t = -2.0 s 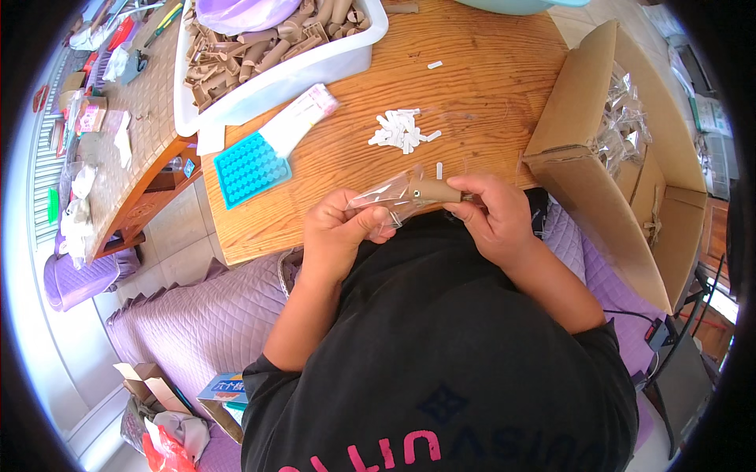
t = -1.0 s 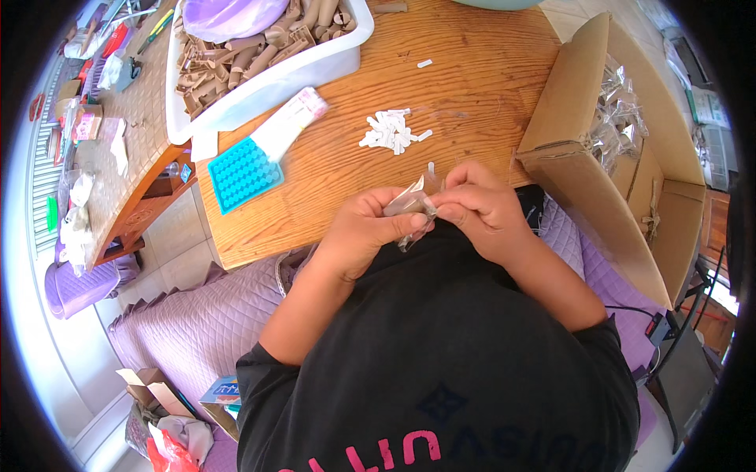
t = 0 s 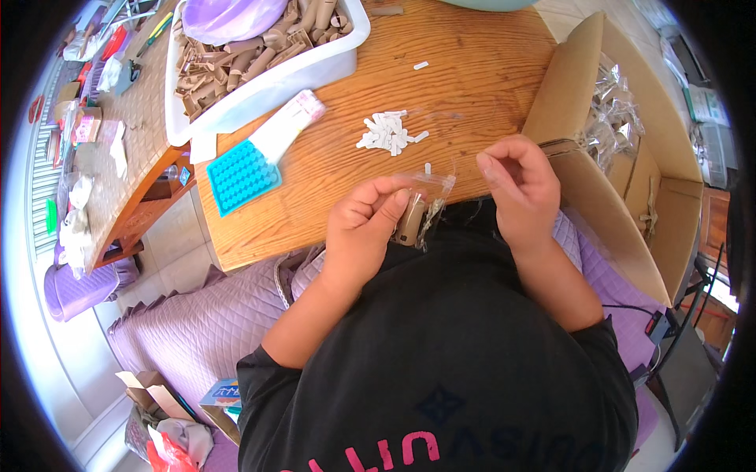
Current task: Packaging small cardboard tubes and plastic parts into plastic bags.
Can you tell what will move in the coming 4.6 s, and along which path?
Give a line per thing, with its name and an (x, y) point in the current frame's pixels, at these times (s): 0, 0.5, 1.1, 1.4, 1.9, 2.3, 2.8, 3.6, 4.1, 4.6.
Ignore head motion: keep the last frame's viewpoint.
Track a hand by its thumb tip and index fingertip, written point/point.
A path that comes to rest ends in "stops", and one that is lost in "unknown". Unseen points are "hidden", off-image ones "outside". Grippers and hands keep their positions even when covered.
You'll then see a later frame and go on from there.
brown cardboard tube with small parts: (411, 219) (420, 226) (403, 215) (416, 229) (415, 229) (506, 243) hidden hidden hidden hidden
small clear plastic bag: (421, 212) (424, 219) (405, 211) (417, 223) (416, 223) (501, 237) hidden hidden hidden hidden
brown cardboard tube with small parts: hidden hidden hidden hidden hidden hidden hidden hidden (717, 183) (441, 223)
left hand: (409, 195)/(419, 188) (418, 208)/(428, 197) (381, 196)/(387, 186) (397, 204)/(403, 194) (395, 212)/(399, 216) (402, 202)/(394, 170) (414, 189)/(415, 172) (647, 326)/(650, 280) (542, 383)/(534, 344) (417, 223)/(428, 165)
right hand: (470, 171)/(472, 165) (430, 186)/(434, 185) (481, 167)/(475, 158) (435, 200)/(431, 198) (437, 201)/(430, 200) (534, 225)/(535, 227) (663, 180)/(664, 178) (668, 173)/(669, 181) unknown

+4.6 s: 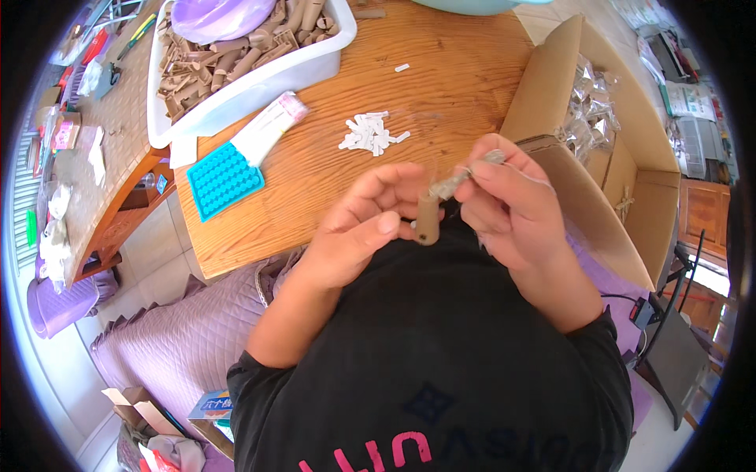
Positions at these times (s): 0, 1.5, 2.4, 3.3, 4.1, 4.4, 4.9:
brown cardboard tube with small parts: (429, 217) (397, 200) (409, 186) (408, 215) (420, 191) (421, 175) (403, 191)
small clear plastic bag: hidden hidden (227, 160) (399, 166) (345, 169) (352, 188) (370, 210)
left hand: (405, 218)/(413, 162) (389, 207)/(371, 164) (207, 164)/(207, 159) (401, 231)/(400, 191) (346, 195)/(338, 175) (337, 201)/(332, 201) (368, 223)/(363, 216)
right hand: (491, 161)/(484, 161) (415, 198)/(410, 183) (430, 188)/(425, 171) (424, 202)/(408, 195) (440, 188)/(426, 176) (437, 184)/(439, 161) (421, 197)/(425, 173)

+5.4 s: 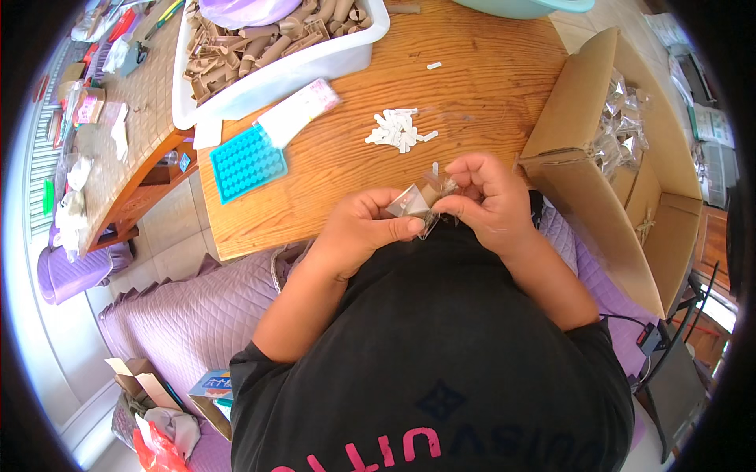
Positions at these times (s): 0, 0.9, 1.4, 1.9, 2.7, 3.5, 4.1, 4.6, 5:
brown cardboard tube with small parts: (421, 203) (424, 210) (421, 215) (420, 210) (418, 207) (434, 202) (432, 208) (432, 223) (425, 218)
small clear plastic bag: (413, 206) (421, 217) (422, 204) (426, 203) (423, 202) (438, 196) (434, 200) (437, 212) (431, 213)
left hand: (420, 228)/(423, 208) (426, 222)/(436, 211) (427, 204)/(430, 191) (418, 187)/(426, 181) (396, 177)/(410, 177) (398, 173)/(421, 171) (421, 197)/(425, 190) (418, 195)/(428, 189) (412, 192)/(425, 186)
right hand: (441, 202)/(441, 184) (449, 206)/(453, 197) (440, 211)/(442, 196) (447, 209)/(449, 199) (440, 230)/(446, 223) (452, 228)/(450, 232) (453, 187)/(463, 173) (460, 177)/(460, 156) (452, 189)/(462, 152)

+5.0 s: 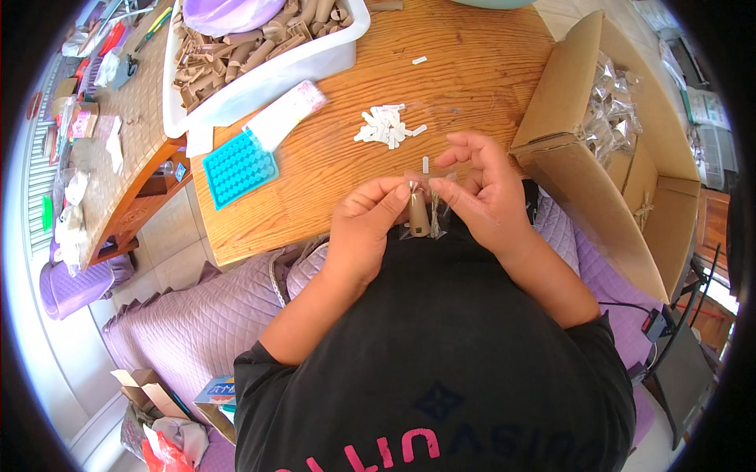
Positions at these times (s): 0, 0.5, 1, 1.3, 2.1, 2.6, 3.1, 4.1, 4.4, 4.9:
brown cardboard tube with small parts: (418, 212) (410, 206) (414, 210) (417, 217) (404, 218) (396, 219) (413, 219) (534, 207) (644, 96) hidden
small clear plastic bag: (424, 208) (420, 196) (421, 199) (421, 217) (418, 215) (402, 208) (418, 217) (535, 208) (646, 97) hidden
left hand: (403, 187)/(416, 181) (398, 180)/(398, 159) (405, 179)/(414, 176) (414, 189)/(422, 179) (406, 198)/(414, 188) (385, 192)/(390, 182) (395, 197)/(395, 186) (388, 182)/(377, 152) (409, 184)/(408, 163) (412, 174)/(414, 164)
right hand: (443, 183)/(452, 144) (433, 196)/(433, 175) (446, 184)/(449, 166) (426, 187)/(430, 175) (416, 189)/(422, 177) (500, 144)/(492, 139) (436, 196)/(435, 192) (567, 201)/(566, 201) (672, 116)/(668, 121) (657, 219)/(658, 217)

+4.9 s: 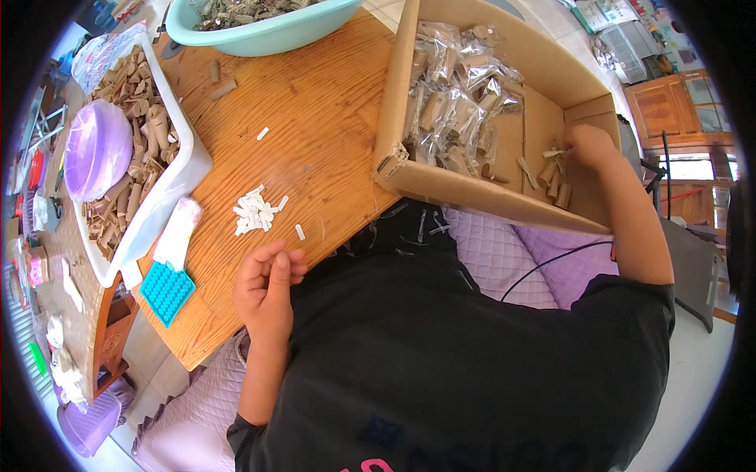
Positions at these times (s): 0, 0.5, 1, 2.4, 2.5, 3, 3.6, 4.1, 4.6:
brown cardboard tube with small parts: hidden (593, 111) (441, 136) (305, 273) (302, 266) (311, 265) (309, 264) (306, 250) (295, 258)
small clear plastic bag: hidden hidden hidden hidden hidden hidden (150, 262) (252, 285) (268, 288)
left hand: (280, 256)/(281, 244) (293, 253)/(293, 238) (375, 230)/(331, 159) (279, 279)/(282, 268) (277, 278)/(279, 263) (211, 254)/(202, 257) (154, 276)/(149, 277) (235, 289)/(234, 295) (249, 291)/(245, 296)
right hand: (576, 151)/(576, 148) (593, 112)/(587, 119) (550, 122)/(525, 127) (328, 269)/(315, 249) (328, 270)/(312, 246) (328, 270)/(315, 250) (324, 269)/(314, 251) (321, 259)/(314, 238) (313, 264)/(305, 244)

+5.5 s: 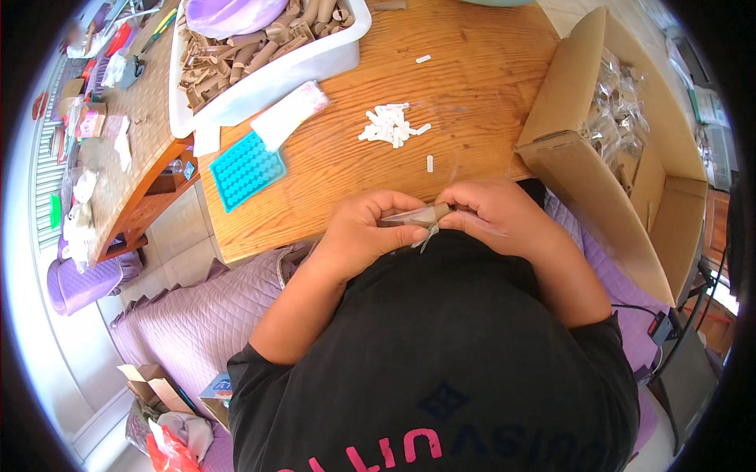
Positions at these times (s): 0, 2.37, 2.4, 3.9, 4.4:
small clear plastic bag: (413, 223) (423, 221) (423, 222) (415, 210) (416, 207)
left hand: (421, 232)/(420, 210) (430, 213)/(436, 200) (428, 212)/(435, 199) (423, 209)/(426, 195) (424, 215)/(420, 195)
right hand: (447, 219)/(449, 207) (451, 200)/(452, 190) (452, 201)/(451, 191) (454, 214)/(461, 199) (458, 205)/(462, 198)

